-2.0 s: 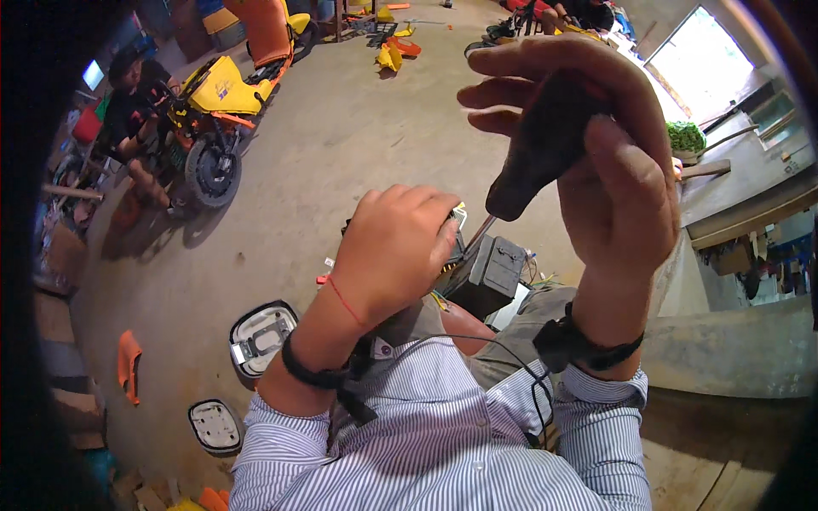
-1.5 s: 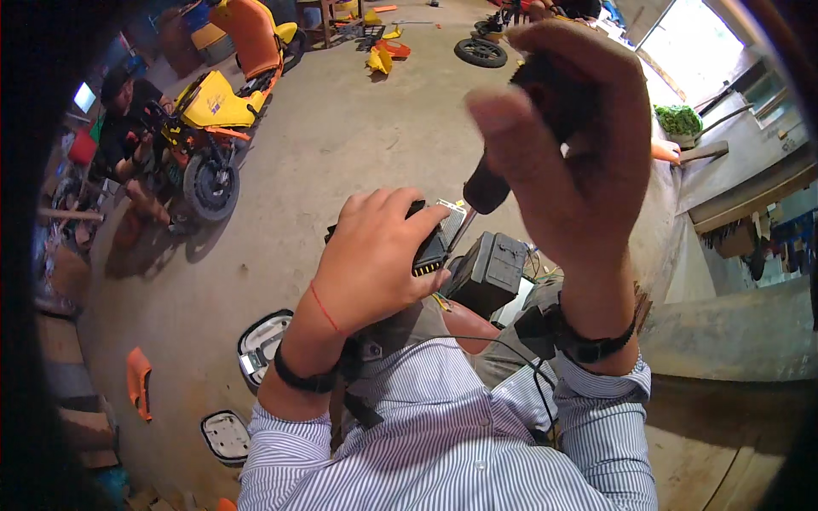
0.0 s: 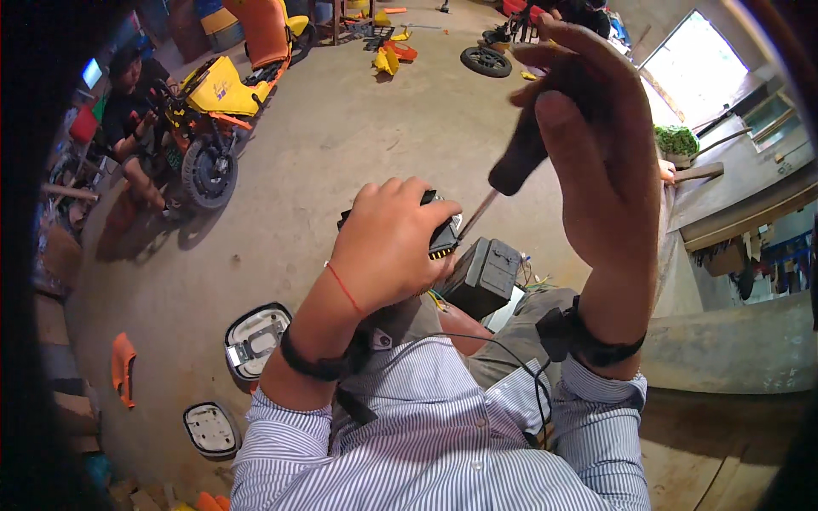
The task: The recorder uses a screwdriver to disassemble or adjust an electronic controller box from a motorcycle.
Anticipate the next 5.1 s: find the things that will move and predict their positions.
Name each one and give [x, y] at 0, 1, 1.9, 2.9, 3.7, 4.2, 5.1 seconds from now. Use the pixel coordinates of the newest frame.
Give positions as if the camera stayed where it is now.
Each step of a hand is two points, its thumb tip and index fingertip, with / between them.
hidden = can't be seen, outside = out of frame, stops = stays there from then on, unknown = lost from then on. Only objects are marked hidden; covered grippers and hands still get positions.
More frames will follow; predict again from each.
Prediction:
black and red screwdriver: [519, 158] [508, 154] [493, 150] [520, 153] [498, 169] [488, 157] [493, 164]
right hand: [567, 117]/[563, 19] [552, 88]/[535, 21] [516, 134]/[514, 16] [518, 122]/[514, 15] [488, 124]/[519, 32] [500, 111]/[506, 8] [502, 112]/[497, 25]

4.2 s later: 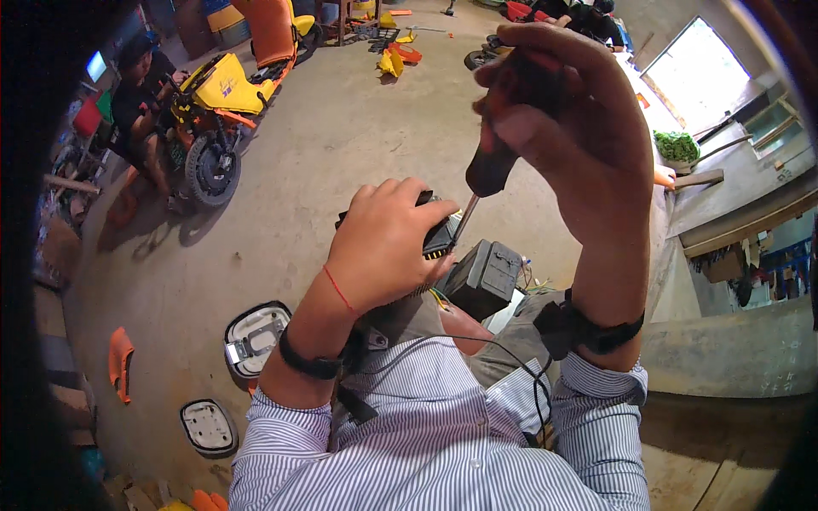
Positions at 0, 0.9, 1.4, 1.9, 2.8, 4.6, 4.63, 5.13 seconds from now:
black and red screwdriver: [493, 161] [498, 167] [499, 176] [502, 150] [485, 161] [503, 183] [505, 181] [477, 221]
left hand: [447, 257]/[448, 209] [445, 252]/[449, 208] [446, 254]/[448, 207] [442, 250]/[442, 202] [440, 248]/[444, 201] [448, 252]/[453, 211] [446, 251]/[452, 210] [449, 258]/[456, 223]
right hand: [505, 119]/[512, 23] [507, 120]/[503, 39] [512, 126]/[511, 28] [499, 115]/[508, 25] [463, 118]/[470, 28] [503, 128]/[486, 130] [512, 132]/[493, 132] [502, 90]/[496, 123]

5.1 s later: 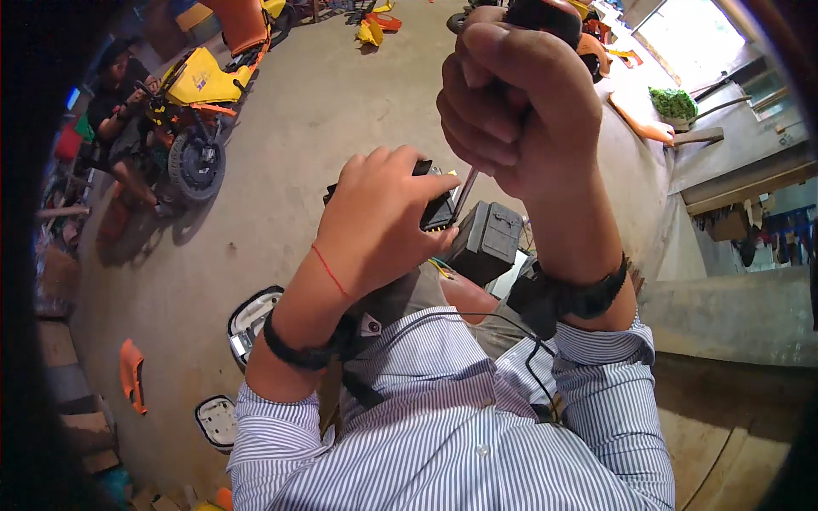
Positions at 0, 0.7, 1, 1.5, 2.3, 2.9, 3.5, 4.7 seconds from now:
black and red screwdriver: [472, 179] [500, 135] [512, 121] [504, 98] [618, 134] [539, 192] [532, 214] [527, 218]
gold finned controller box with black end cap: [437, 215] [431, 204] [430, 203] [436, 211] [421, 212] [419, 212] [420, 200] [416, 207]
left hand: [445, 224]/[449, 185] [443, 216]/[443, 172] [445, 218]/[439, 173] [444, 224]/[443, 186] [437, 225]/[442, 147] [423, 227]/[417, 137] [411, 210]/[396, 129] [406, 205]/[394, 136]
right hand: [489, 24]/[485, 63] [478, 38]/[465, 33] [525, 53]/[461, 49] [477, 15]/[478, 54] [654, 45]/[627, 74] [534, 168]/[540, 177] [521, 208]/[533, 213] [529, 203]/[538, 211]

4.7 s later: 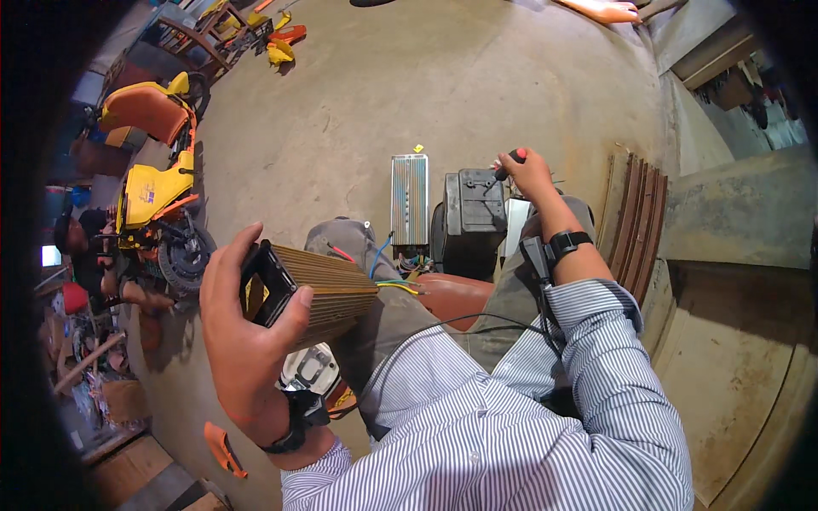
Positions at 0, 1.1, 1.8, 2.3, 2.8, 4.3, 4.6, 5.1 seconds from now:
black and red screwdriver: [504, 171] [504, 169] [461, 148] [436, 157] [440, 156] [438, 168] [410, 190] [349, 215]
gold finned controller box with black end cap: [312, 289] [312, 291] [304, 297] [304, 312] [308, 313] [314, 291] [319, 295] [323, 294]
left hand: [299, 295]/[255, 232] [300, 289]/[260, 227] [301, 270]/[275, 223] [293, 265]/[291, 252] [301, 263]/[292, 250] [320, 298]/[277, 250] [327, 303]/[282, 255] [331, 302]/[287, 254]
right hand: [497, 155]/[514, 157] [500, 153]/[516, 157] [550, 94]/[496, 100] [529, 92]/[466, 103] [543, 92]/[475, 98] [588, 51]/[490, 56] [569, 54]/[465, 56] [379, 59]/[377, 54]

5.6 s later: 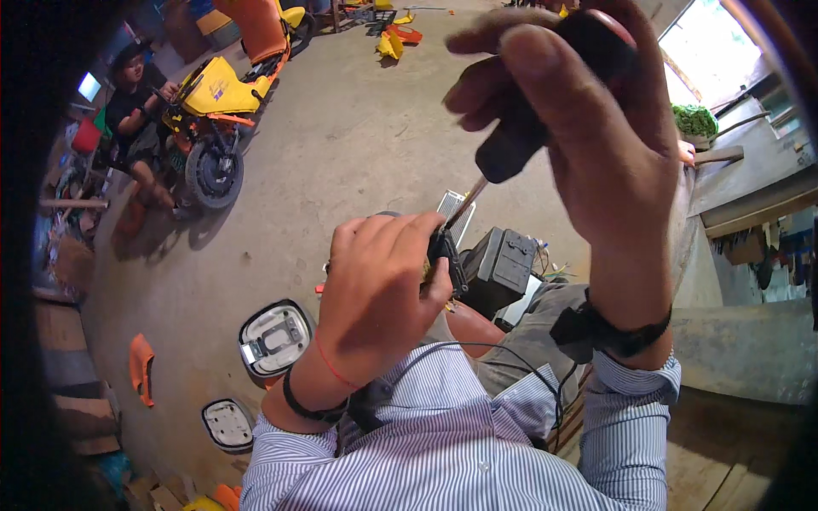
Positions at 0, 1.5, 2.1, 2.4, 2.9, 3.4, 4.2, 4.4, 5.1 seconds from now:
black and red screwdriver: [515, 141] [492, 102] [503, 122] [488, 110] [457, 128] [471, 127] [467, 111] [478, 92] [447, 105]
gold finned controller box with black end cap: [442, 255] [442, 243] [441, 247] [422, 248] [445, 254] [438, 263] [428, 254] [405, 253] [426, 259]
left hand: [436, 264]/[436, 216] [434, 243]/[431, 202] [443, 248]/[437, 210] [444, 241]/[419, 196] [457, 278]/[436, 203] [454, 284]/[432, 211] [449, 276]/[429, 205] [425, 258]/[403, 187] [442, 277]/[423, 207]
right hand: [544, 9]/outside outside outside outside outside/[416, 24] outside outside/[442, 11] outside outside

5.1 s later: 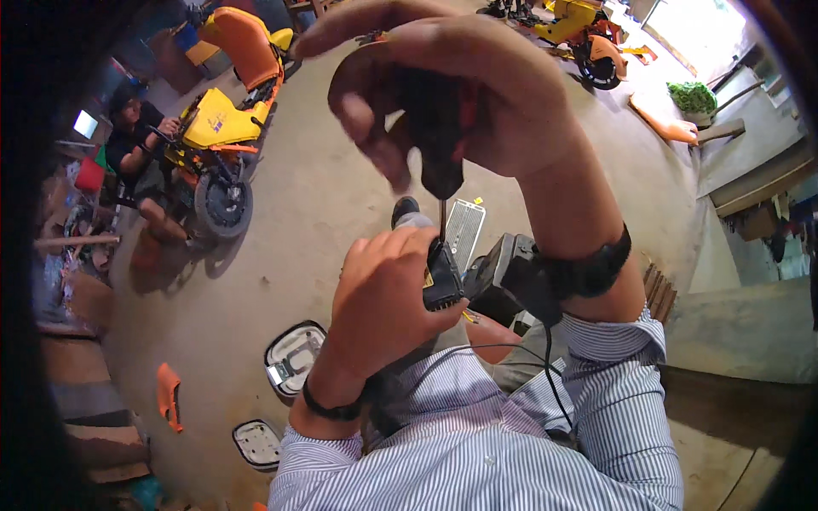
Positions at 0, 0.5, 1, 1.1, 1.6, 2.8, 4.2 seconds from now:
black and red screwdriver: [441, 148] [444, 148] [580, 171] [604, 242] [518, 327] [405, 420] [473, 280]
gold finned controller box with black end cap: [440, 281] [439, 280] [420, 313] [433, 324] [491, 322] [443, 323] [434, 313]
left hand: [456, 297]/[432, 231] [455, 296]/[430, 231] [445, 319]/[405, 227] [453, 334]/[416, 238] [505, 355]/[481, 279] [458, 346]/[432, 272] [449, 335]/[425, 261]
right hand: outside/[320, 30] [417, 9]/[377, 60] unknown

